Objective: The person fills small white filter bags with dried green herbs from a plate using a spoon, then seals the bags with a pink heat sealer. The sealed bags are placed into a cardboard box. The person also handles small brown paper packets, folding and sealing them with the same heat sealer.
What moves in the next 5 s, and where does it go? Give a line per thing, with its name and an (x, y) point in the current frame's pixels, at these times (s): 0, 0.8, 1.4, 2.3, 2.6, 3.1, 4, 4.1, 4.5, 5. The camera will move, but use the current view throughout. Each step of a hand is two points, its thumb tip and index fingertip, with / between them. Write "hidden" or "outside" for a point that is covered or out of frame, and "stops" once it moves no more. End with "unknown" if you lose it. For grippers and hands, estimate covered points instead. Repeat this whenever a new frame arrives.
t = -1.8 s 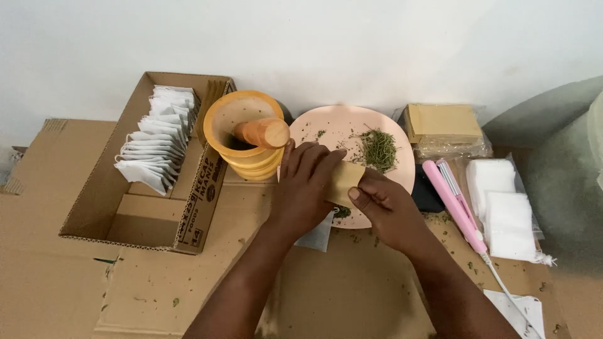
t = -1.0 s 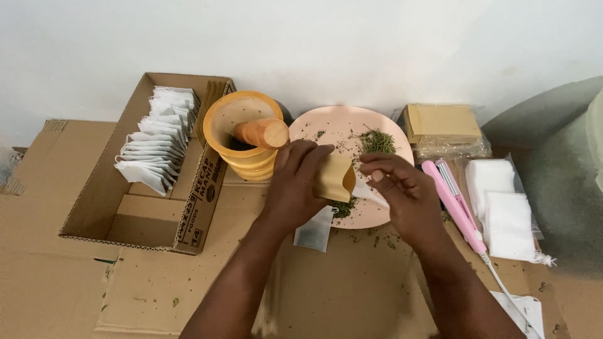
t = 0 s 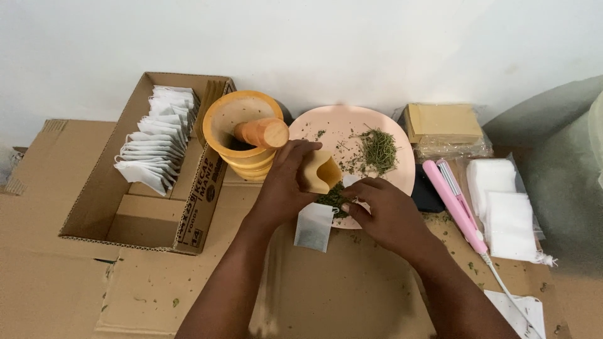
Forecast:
white herb-filled filter bag: (314, 228) (312, 227) (329, 222) (366, 185) (365, 182) (366, 177) (362, 176) (362, 176) (356, 180) (352, 181)
right hand: (352, 202)/(342, 192) (318, 213)/(321, 194) (336, 211)/(338, 207) (375, 181)/(381, 163) (370, 180)/(378, 162) (367, 181)/(377, 161) (360, 186)/(372, 168) (358, 187)/(371, 169) (358, 184)/(362, 178) (366, 180)/(359, 167)

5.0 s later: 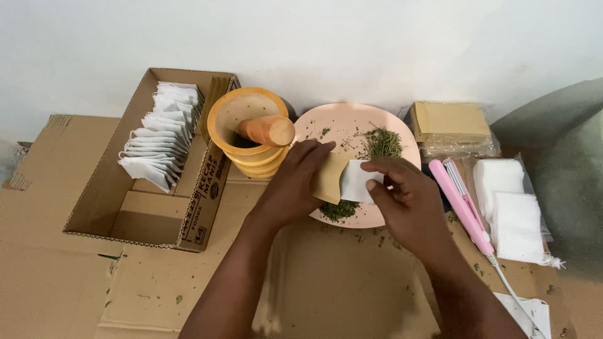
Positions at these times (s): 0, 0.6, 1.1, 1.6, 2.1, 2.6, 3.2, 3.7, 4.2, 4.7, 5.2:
brown paper packet: (329, 177) (331, 189) (333, 196) (339, 180) (347, 182) (346, 189) (350, 189) (350, 185) (358, 185) (346, 180) (351, 177)
white herb-filled filter bag: (358, 181) (360, 204) (358, 213) (367, 196) (370, 196) (369, 201) (375, 199) (370, 196) (368, 190) (365, 183) hidden
left hand: (316, 198)/(332, 149) (318, 204)/(349, 161) (326, 210)/(354, 174) (335, 186)/(342, 172) (332, 178)/(347, 171) (333, 181)/(350, 176) (338, 180)/(353, 172) (334, 172)/(344, 173) (342, 171)/(343, 155) (323, 160)/(324, 154) (338, 149)/(336, 143)
right hand: (372, 180)/(365, 166) (397, 200)/(355, 188) (374, 211)/(350, 195) (389, 201)/(358, 183) (359, 201)/(364, 195) (354, 210)/(368, 206) (351, 203)/(384, 230) (351, 207)/(379, 219) (354, 199)/(361, 196) (362, 193)/(366, 193) (370, 197)/(366, 196)

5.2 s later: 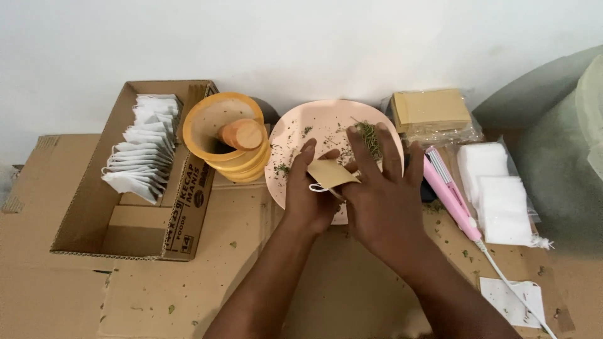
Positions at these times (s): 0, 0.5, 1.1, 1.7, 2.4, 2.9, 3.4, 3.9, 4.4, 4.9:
brown paper packet: (330, 174) (328, 169) (327, 170) (325, 165) (329, 169) (327, 167) (324, 166) (327, 166) (321, 164) (319, 162)
left hand: (313, 148)/(314, 142) (312, 147)/(313, 136) (309, 148)/(307, 134) (307, 146)/(304, 130) (316, 149)/(309, 131) (309, 147)/(304, 130) (305, 147)/(303, 130) (309, 147)/(312, 130) (300, 145)/(302, 135) (298, 143)/(301, 135)
right hand: (347, 193)/(344, 192) (351, 193)/(332, 184) (344, 209)/(334, 200) (347, 197)/(334, 175) (348, 197)/(335, 177) (351, 199)/(340, 190) (349, 199)/(339, 182) (344, 199)/(331, 182) (344, 198)/(329, 186) (344, 190)/(326, 178)

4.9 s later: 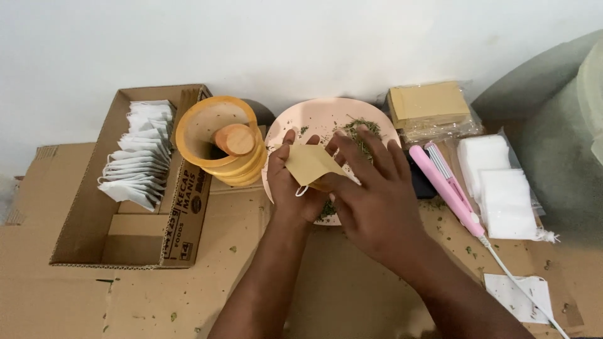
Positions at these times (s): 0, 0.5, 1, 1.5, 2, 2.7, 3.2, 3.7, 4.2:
right hand: (338, 192)/(318, 181) (319, 190)/(319, 194) (339, 178)/(323, 180) (341, 188)/(329, 183) (324, 189)/(326, 189) (344, 172)/(339, 175) (351, 180)/(329, 181) (349, 190)/(329, 178) (339, 201)/(337, 190)

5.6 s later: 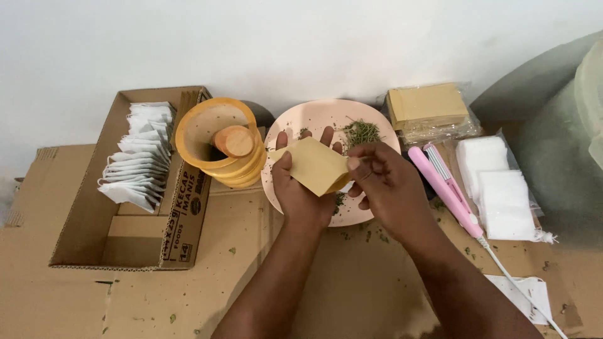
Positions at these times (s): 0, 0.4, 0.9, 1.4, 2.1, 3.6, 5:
brown paper packet: (317, 166) (333, 164) (318, 213) (316, 236) (314, 234) (315, 234) (318, 250)
pink heat sealer: (446, 190) (446, 190) (446, 190) (446, 190) (446, 190) (446, 190) (361, 226)
left hand: (284, 152)/(283, 135) (305, 166)/(296, 141) (304, 217)/(291, 186) (295, 216)/(297, 198) (303, 205)/(301, 218) (300, 208)/(305, 214) (314, 216)/(314, 223)
right hand: (351, 159)/(348, 154) (371, 169)/(368, 148) (348, 192)/(334, 163) (338, 208)/(321, 177) (327, 205)/(320, 178) (389, 185)/(389, 167) (368, 239)/(363, 211)

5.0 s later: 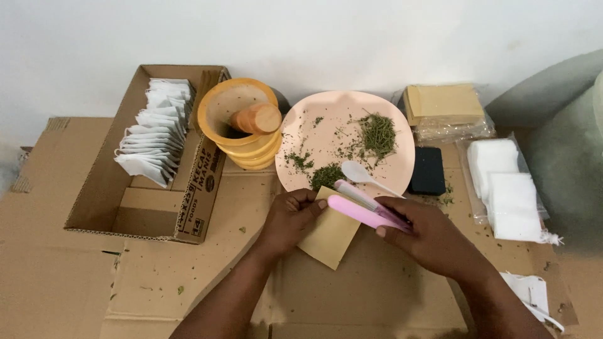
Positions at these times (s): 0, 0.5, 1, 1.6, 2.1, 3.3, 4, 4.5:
brown paper packet: (331, 232) (333, 233) (334, 233) (334, 233) (334, 233) (344, 221) stops
left hand: (329, 199)/(329, 206) (332, 200)/(331, 208) (337, 199)/(336, 206) (334, 200)/(335, 206) (335, 201)/(336, 207) (335, 211)/(336, 208) (339, 215)/(336, 211) (339, 217)/(337, 211)
right hand: (382, 224)/(377, 198) (375, 223)/(367, 203) (372, 226)/(365, 207) (370, 221)/(365, 205) (374, 222)/(367, 205) (383, 209)/(375, 197) stops

